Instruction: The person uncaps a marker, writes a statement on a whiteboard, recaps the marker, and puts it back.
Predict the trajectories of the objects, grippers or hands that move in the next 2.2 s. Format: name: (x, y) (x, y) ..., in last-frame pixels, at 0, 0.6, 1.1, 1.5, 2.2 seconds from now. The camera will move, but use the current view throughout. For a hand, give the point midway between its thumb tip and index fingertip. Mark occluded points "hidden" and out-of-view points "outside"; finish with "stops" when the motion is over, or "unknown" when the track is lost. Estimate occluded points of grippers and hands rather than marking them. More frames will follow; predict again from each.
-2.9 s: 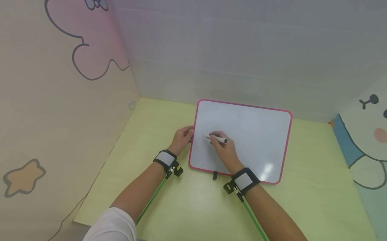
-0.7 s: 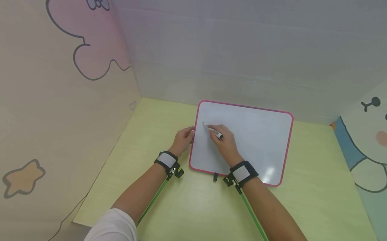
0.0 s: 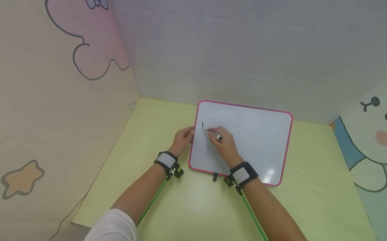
white whiteboard marker: (212, 134) (211, 139) (210, 142) (211, 143) hidden
right hand: (207, 132) (206, 138) (205, 142) (205, 142) unknown

